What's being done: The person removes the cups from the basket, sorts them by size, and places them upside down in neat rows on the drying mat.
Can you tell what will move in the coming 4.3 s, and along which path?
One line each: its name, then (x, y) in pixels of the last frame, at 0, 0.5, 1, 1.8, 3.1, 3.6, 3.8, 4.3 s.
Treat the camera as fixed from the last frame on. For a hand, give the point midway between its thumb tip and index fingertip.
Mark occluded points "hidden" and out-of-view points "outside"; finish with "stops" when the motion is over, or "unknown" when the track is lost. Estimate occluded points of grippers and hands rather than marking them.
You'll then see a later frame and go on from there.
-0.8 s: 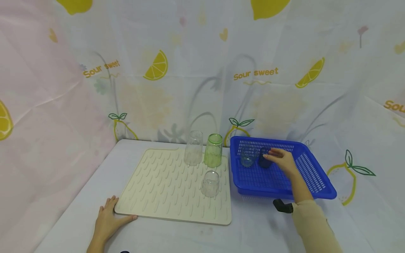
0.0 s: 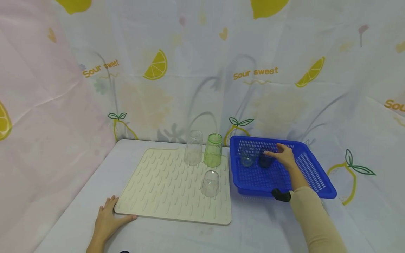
short smoky gray glass: (266, 158) (265, 158) (264, 159) (262, 164) (267, 162) (266, 166) (265, 168) (262, 173)
right hand: (269, 148) (269, 150) (265, 154) (259, 162) (264, 158) (263, 161) (261, 163) (257, 168)

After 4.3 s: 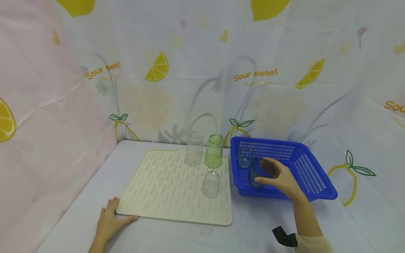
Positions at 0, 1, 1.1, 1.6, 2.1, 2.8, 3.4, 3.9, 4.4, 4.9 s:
short smoky gray glass: (262, 173) (250, 182) (249, 182) (242, 184) (236, 184) (227, 188) (225, 190) (224, 190) (221, 187) (221, 186)
left hand: (122, 209) (152, 196) (157, 196) (174, 191) (194, 187) (213, 187) (218, 187) (219, 189) (216, 185) (216, 184)
right hand: (257, 169) (245, 179) (243, 179) (236, 180) (230, 182) (223, 185) (222, 187) (221, 187) (217, 192) (213, 196)

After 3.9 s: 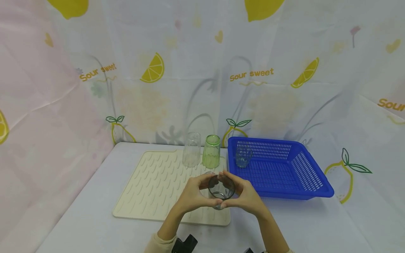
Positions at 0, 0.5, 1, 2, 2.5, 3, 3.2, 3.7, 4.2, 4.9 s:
short smoky gray glass: (221, 190) (219, 187) (219, 187) (225, 183) (225, 182) (220, 178) (216, 178) (205, 178) (199, 180) (188, 180)
left hand: (217, 189) (214, 185) (214, 184) (210, 187) (212, 190) (205, 194) (195, 196) (155, 202) (123, 214) (117, 214)
right hand: (219, 187) (215, 193) (211, 197) (227, 183) (227, 179) (221, 177) (218, 176) (206, 175) (200, 176) (185, 176)

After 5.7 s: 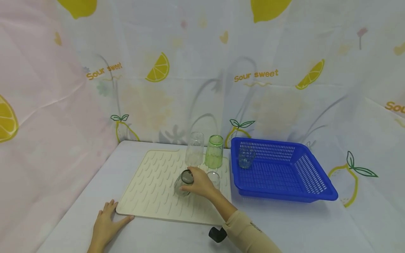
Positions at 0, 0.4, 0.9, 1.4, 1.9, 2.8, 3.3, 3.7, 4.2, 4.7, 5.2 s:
right hand: (180, 178) (180, 179) (180, 180) (180, 179) (191, 170) (240, 153) (250, 150) (246, 153) (245, 155) (241, 157) (241, 157)

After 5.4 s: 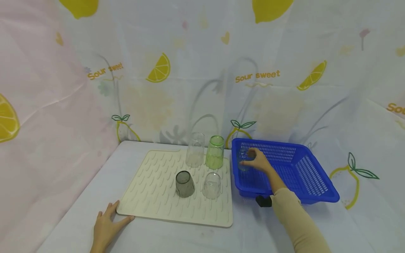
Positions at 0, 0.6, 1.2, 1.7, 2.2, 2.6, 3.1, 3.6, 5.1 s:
short pale green glass: (247, 160) (251, 158) (254, 159) (253, 163) (247, 172) (243, 178) (238, 185) (234, 191) (221, 197)
left hand: (120, 211) (120, 212) (120, 212) (121, 212) (121, 212) (121, 211) (120, 210) (120, 208) (200, 194)
right hand: (242, 157) (249, 152) (251, 154) (250, 158) (245, 167) (241, 174) (235, 183) (230, 189) (216, 195)

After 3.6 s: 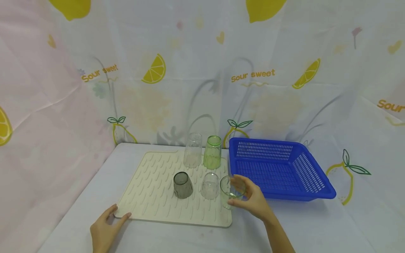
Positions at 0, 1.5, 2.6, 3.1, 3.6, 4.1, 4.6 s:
short pale green glass: (232, 191) (219, 197) (214, 200) (214, 204) (211, 194) (212, 190) (217, 192)
left hand: (118, 211) (198, 195) (208, 199) (209, 201) (206, 193) (204, 190) (203, 194)
right hand: (228, 189) (215, 195) (214, 193) (211, 198) (214, 198) (214, 198) (219, 195)

